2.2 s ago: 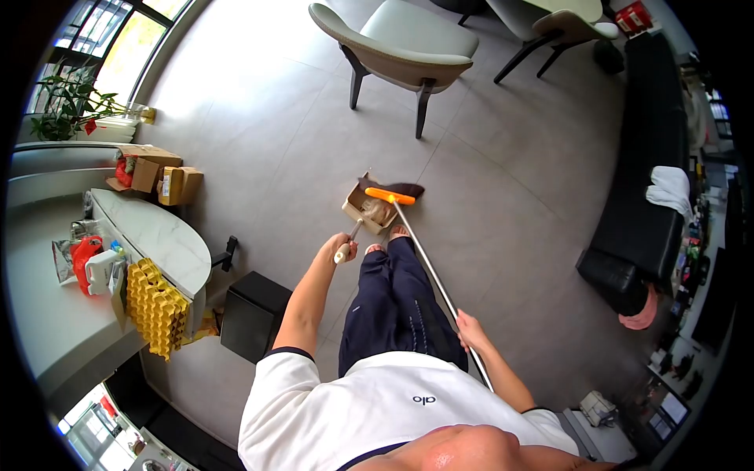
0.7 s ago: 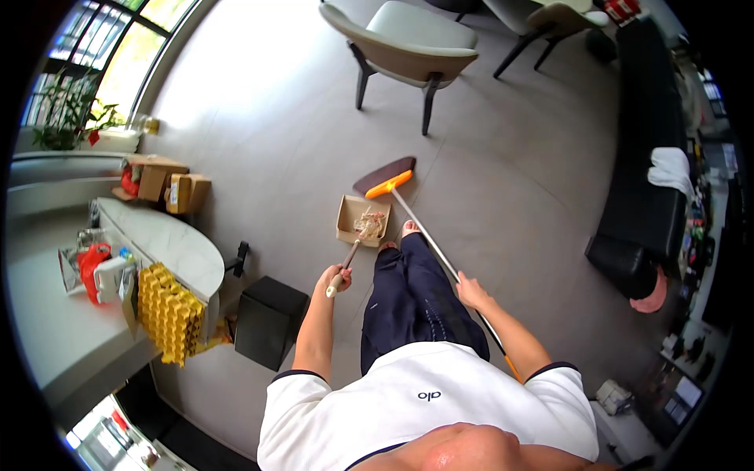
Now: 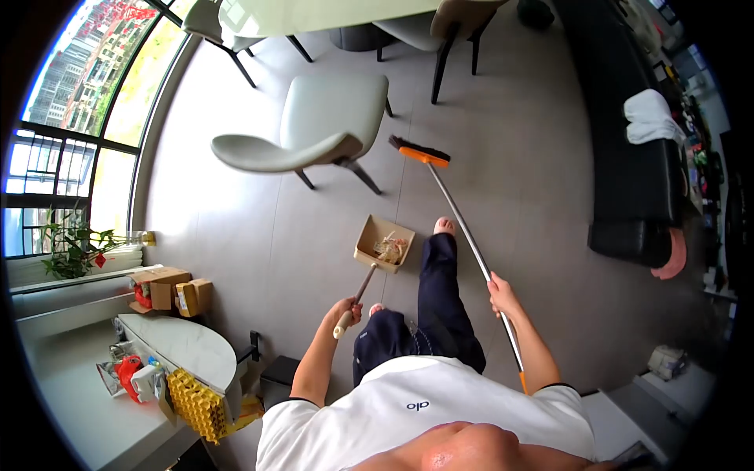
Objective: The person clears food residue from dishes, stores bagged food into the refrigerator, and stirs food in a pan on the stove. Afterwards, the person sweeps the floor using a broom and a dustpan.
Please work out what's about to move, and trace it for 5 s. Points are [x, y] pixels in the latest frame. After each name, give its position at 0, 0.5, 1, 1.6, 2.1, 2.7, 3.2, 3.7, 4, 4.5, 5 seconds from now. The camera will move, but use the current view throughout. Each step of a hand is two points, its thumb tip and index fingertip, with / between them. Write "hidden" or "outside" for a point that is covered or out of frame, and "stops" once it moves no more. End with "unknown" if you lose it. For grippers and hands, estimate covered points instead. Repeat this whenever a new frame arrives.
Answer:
orange broom with metal handle: [425, 159] [422, 50] [453, 98] [456, 69] [475, 122] [501, 122] [451, 97] [445, 125] [477, 100] [521, 30] [499, 34]
beige long-handled dustpan: [384, 244] [442, 153] [443, 146] [445, 146] [440, 148] [443, 149] [434, 145] [421, 149] [439, 143] [504, 102] [520, 91]
left hand: [354, 298]/[360, 306] [413, 211]/[422, 216] [418, 183]/[428, 186] [415, 181]/[425, 183] [413, 183]/[418, 188] [412, 170]/[417, 178] [402, 176]/[406, 180] [397, 184]/[402, 185] [404, 175]/[408, 179] [474, 121]/[483, 123] [503, 103]/[513, 106]
right hand: [489, 285]/[490, 274] [455, 109]/[454, 107] [520, 183]/[520, 176] [480, 146]/[481, 148] [540, 222]/[541, 212] [515, 217]/[517, 216] [517, 215]/[516, 210] [507, 223]/[509, 214] [545, 222]/[544, 215] [554, 99]/[552, 98] [516, 76]/[513, 72]

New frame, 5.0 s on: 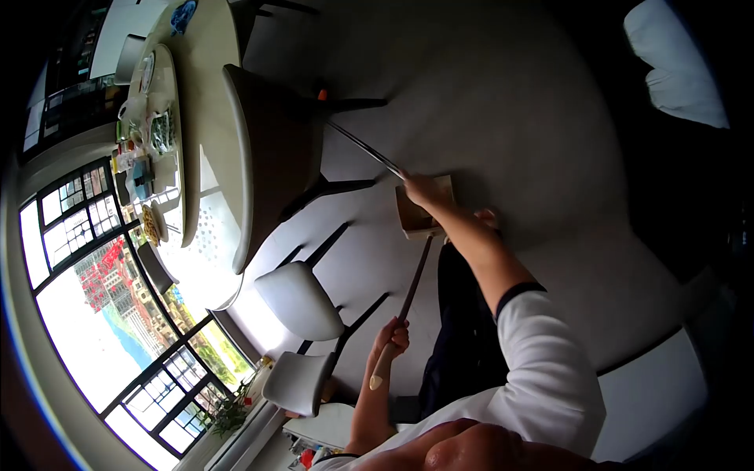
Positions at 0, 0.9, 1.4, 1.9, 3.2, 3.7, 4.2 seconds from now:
orange broom with metal handle: [333, 124] [574, 197] [586, 236] [566, 269] [657, 374] [704, 342] hidden
beige long-handled dustpan: [424, 212] [459, 243] [490, 245] [493, 255] [681, 383] hidden hidden
left hand: [394, 316]/[404, 323] [396, 287]/[397, 302] [426, 267]/[423, 279] [426, 276]/[424, 289] [670, 376]/[668, 378] unknown
right hand: [406, 180]/[401, 167] [559, 381]/[568, 370] [522, 363]/[527, 356] [503, 428]/[507, 414] [611, 400]/[608, 403] [670, 379]/[669, 381] unknown

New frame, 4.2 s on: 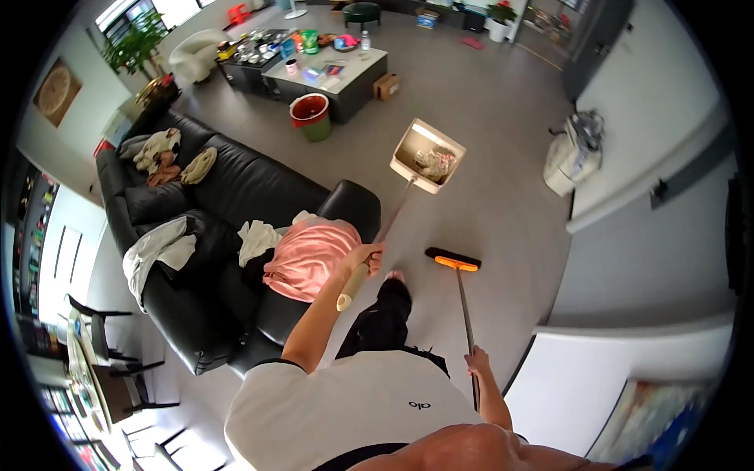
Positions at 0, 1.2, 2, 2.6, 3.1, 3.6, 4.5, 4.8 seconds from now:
orange broom with metal handle: [456, 264] [372, 73] [376, 76] [401, 58] [420, 48] [432, 35] outside outside
beige long-handled dustpan: [428, 155] [307, 58] [302, 56] [314, 53] [325, 38] [335, 4] outside outside
left hand: [384, 243]/[377, 250] [318, 99]/[315, 103] [318, 99]/[315, 104] [332, 88]/[330, 91] [368, 68]/[365, 71] [385, 31]/[388, 31] outside outside
right hand: [467, 355]/[471, 355] [435, 100]/[433, 98] [432, 101]/[431, 99] [442, 84]/[443, 84] [469, 66]/[467, 66] [471, 50]/[470, 51] [469, 12]/[469, 14] [469, 6]/[470, 8]

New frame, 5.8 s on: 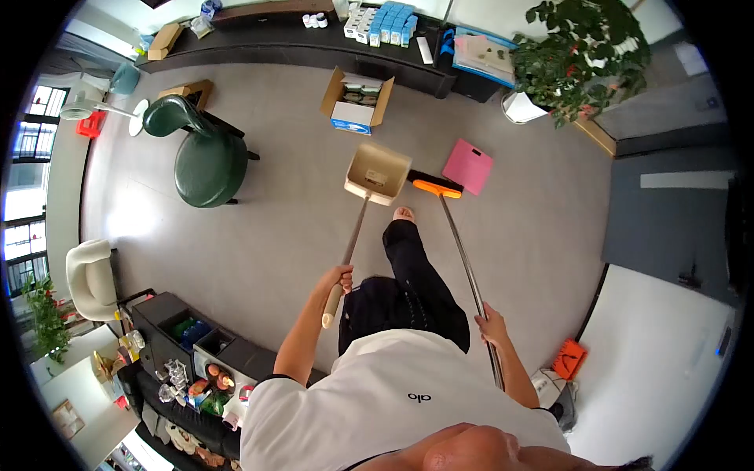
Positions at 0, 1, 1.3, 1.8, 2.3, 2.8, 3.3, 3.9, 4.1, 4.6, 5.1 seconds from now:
orange broom with metal handle: [437, 190] [429, 119] [432, 112] [492, 127] [585, 216] [619, 302] [628, 347] [626, 356] [626, 358] [619, 369] [603, 371]
beige long-handled dustpan: [377, 174] [393, 95] [398, 93] [480, 80] [587, 189] [631, 279] [638, 324] [634, 355] [635, 357] [623, 369] [611, 369]
left hand: [352, 265]/[345, 270] [401, 140]/[398, 141] [420, 135]/[418, 135] [466, 132]/[464, 130] [559, 194]/[557, 191] [622, 265]/[621, 264] [637, 313]/[637, 312] [635, 349]/[635, 348] [633, 355]/[634, 354] [629, 363]/[627, 362] [604, 366]/[604, 366]
right hand: [477, 318]/[484, 301] [468, 217]/[476, 204] [459, 192]/[470, 186] [502, 241]/[514, 231] [557, 329]/[566, 322] [595, 385]/[596, 384] [621, 407]/[622, 406] [638, 381]/[637, 381] [639, 377]/[639, 378] [644, 368]/[646, 368] [587, 384]/[582, 390]

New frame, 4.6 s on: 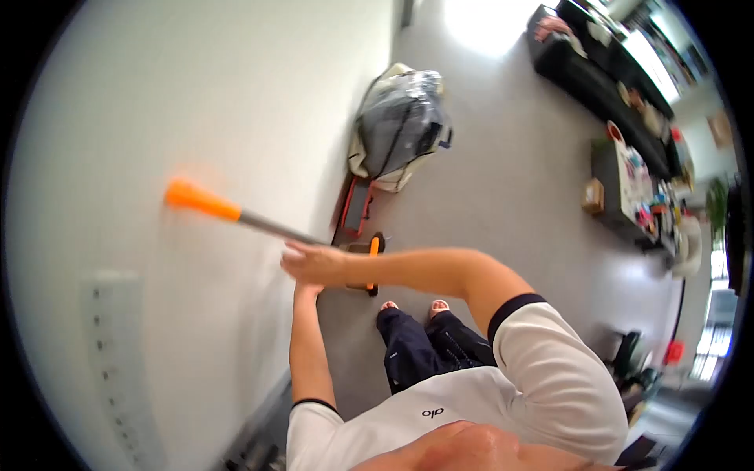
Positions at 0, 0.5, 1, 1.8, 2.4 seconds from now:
orange broom with metal handle: [373, 253] [432, 259] hidden hidden hidden
beige long-handled dustpan: [357, 251] [411, 263] hidden hidden hidden
left hand: [316, 253]/[323, 256] [431, 271]/[438, 274] [638, 249]/[636, 251] [682, 283]/[681, 285] [692, 278]/[691, 280]
right hand: [310, 273]/[297, 268] [571, 305]/[578, 295] [638, 321]/[642, 322] [662, 348]/[661, 351] [684, 329]/[684, 329]

